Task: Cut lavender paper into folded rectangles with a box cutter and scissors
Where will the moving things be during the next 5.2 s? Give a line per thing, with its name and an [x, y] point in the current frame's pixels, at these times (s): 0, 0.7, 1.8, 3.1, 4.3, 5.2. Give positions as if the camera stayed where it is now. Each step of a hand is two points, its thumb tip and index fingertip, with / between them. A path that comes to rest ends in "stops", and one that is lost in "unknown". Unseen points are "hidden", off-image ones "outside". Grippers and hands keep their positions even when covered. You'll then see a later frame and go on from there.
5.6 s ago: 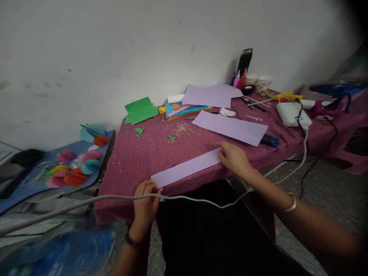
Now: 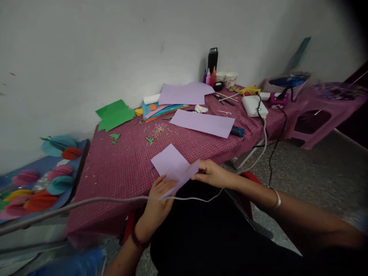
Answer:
left hand: [174, 191]/[181, 186] [169, 180]/[169, 173] [161, 186]/[162, 176] [157, 186]/[162, 176] [152, 184]/[156, 174] [153, 185]/[157, 175]
right hand: [191, 179]/[189, 179] [187, 169]/[184, 168] [182, 170]/[178, 168] [182, 170]/[174, 165] [183, 170]/[174, 169] [183, 170]/[174, 170]

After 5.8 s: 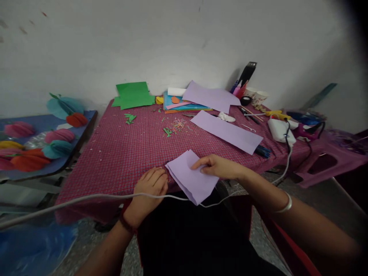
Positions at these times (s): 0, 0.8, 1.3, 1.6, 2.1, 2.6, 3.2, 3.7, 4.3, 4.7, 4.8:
left hand: [164, 181]/[168, 177] [167, 183]/[171, 174] [166, 183]/[171, 174] [166, 183]/[171, 174] [167, 183]/[171, 174] [165, 184]/[172, 175] [167, 183]/[171, 177] [166, 183]/[170, 175] [174, 177]/[175, 171] [179, 167]/[175, 170] [179, 168]/[176, 170]
right hand: [202, 174]/[191, 171] [200, 174]/[187, 168] [195, 172]/[184, 166] [195, 172]/[184, 166] [195, 172]/[184, 168] [194, 172]/[184, 169] [194, 173]/[183, 168] [194, 172]/[183, 168] [197, 169]/[187, 165] [209, 168]/[198, 164] [211, 170]/[200, 166]

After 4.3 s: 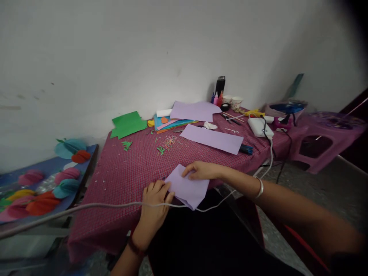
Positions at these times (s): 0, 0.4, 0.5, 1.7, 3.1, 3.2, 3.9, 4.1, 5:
creased lavender paper: [186, 186] [189, 185] [189, 188] [182, 179] [159, 176] [157, 177] [155, 177] [155, 177] [177, 168]
flat lavender paper strip: [212, 139] [212, 139] [212, 139] [212, 139] [208, 137] [210, 135] [235, 118] [225, 124] [239, 126]
blue and black box cutter: [246, 149] [246, 149] [246, 149] [246, 149] [246, 149] [246, 149] [246, 149] [246, 149] [224, 143]
left hand: [172, 193]/[172, 186] [174, 182]/[173, 185] [175, 182]/[173, 185] [170, 177]/[173, 178] [151, 178]/[150, 179] [150, 178]/[149, 180] [149, 179]/[147, 176] [151, 180]/[148, 176] [165, 167]/[166, 172]
right hand: [191, 180]/[182, 179] [200, 177]/[192, 176] [203, 178]/[193, 177] [193, 180]/[190, 182] [229, 149]/[225, 146] [233, 141]/[229, 141] [246, 127]/[242, 124] [221, 130]/[218, 122] [221, 151]/[219, 150]

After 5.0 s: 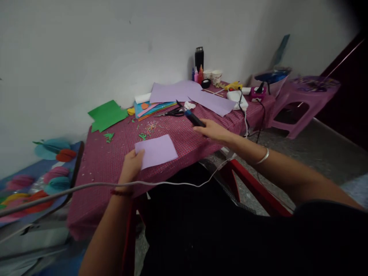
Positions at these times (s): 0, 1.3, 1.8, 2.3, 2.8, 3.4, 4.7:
creased lavender paper: [156, 151] [166, 154] [166, 152] stops
blue and black box cutter: [196, 121] [214, 151] [209, 169] [199, 168] [207, 166] [203, 162] [208, 164]
left hand: [144, 152]/[146, 156] [164, 146]/[163, 142] [169, 146]/[167, 151] [170, 146]/[167, 151] [170, 146]/[167, 153] [169, 146]/[170, 143] [173, 147]/[170, 150]
right hand: [194, 129]/[193, 129] [208, 150]/[206, 153] [206, 169]/[200, 173] [194, 166]/[188, 171] [201, 164]/[195, 169] [196, 160]/[191, 165] [198, 162]/[193, 168]

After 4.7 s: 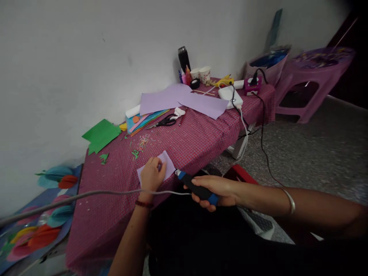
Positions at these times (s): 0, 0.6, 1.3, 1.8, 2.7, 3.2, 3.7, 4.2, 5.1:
blue and black box cutter: [197, 188] [203, 190] [205, 191] [207, 197] [204, 195] [204, 192] [203, 191] [199, 182] [203, 175]
left hand: [165, 162]/[162, 166] [173, 175]/[165, 157] [170, 171]/[165, 160] [175, 177]/[167, 161] [174, 176]/[166, 159] [173, 174]/[166, 160] [175, 176]/[167, 161] [167, 170]/[167, 162] [168, 170]/[167, 161]
right hand: [190, 180]/[187, 187] [197, 183]/[193, 189] [202, 188]/[197, 190] [205, 194]/[202, 197] [202, 192]/[199, 195] [202, 190]/[198, 193] [201, 188]/[197, 190] [199, 177]/[195, 184] [204, 175]/[206, 179]

